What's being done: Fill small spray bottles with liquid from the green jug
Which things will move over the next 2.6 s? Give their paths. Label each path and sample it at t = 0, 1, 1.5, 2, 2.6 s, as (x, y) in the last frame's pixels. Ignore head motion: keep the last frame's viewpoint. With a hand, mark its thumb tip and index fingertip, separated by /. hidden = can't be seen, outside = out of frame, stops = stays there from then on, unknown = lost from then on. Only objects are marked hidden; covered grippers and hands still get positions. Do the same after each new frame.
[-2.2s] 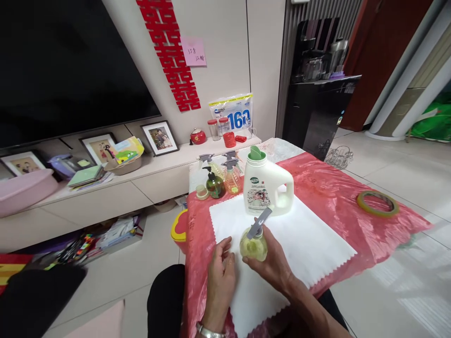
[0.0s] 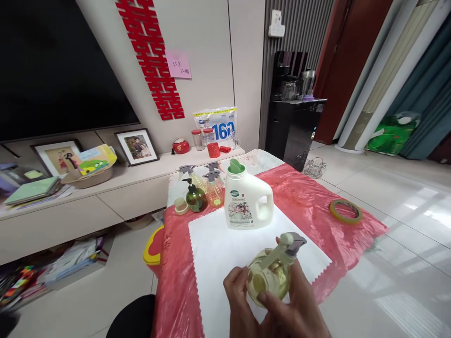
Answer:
round yellow spray bottle: (270, 276) (282, 182) (276, 175) stops
right hand: (263, 290)/(268, 258) (280, 178)/(281, 176) (273, 172)/(274, 169) (280, 183)/(281, 180) (285, 222)/(285, 221)

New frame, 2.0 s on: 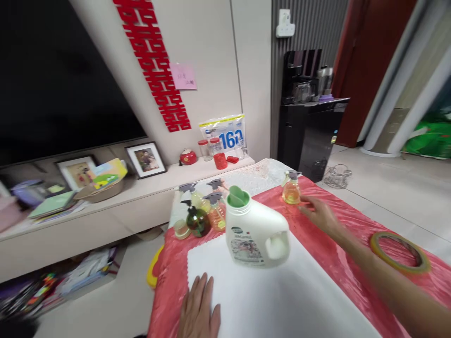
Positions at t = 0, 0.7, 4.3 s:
left hand: (211, 304)/(213, 281) (206, 329)/(213, 291) unknown
right hand: (298, 205)/(299, 200) (307, 263)/(307, 257) unknown

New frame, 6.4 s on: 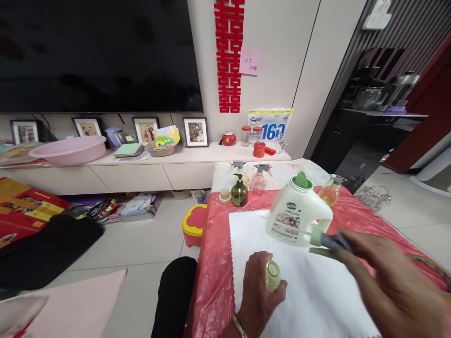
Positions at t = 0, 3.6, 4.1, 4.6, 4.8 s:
grey trigger spray head: (328, 241) (281, 256) stops
left hand: (275, 283)/(271, 258) (274, 274)/(267, 257) stops
right hand: (344, 254)/(339, 233) (334, 243)/(330, 244) unknown

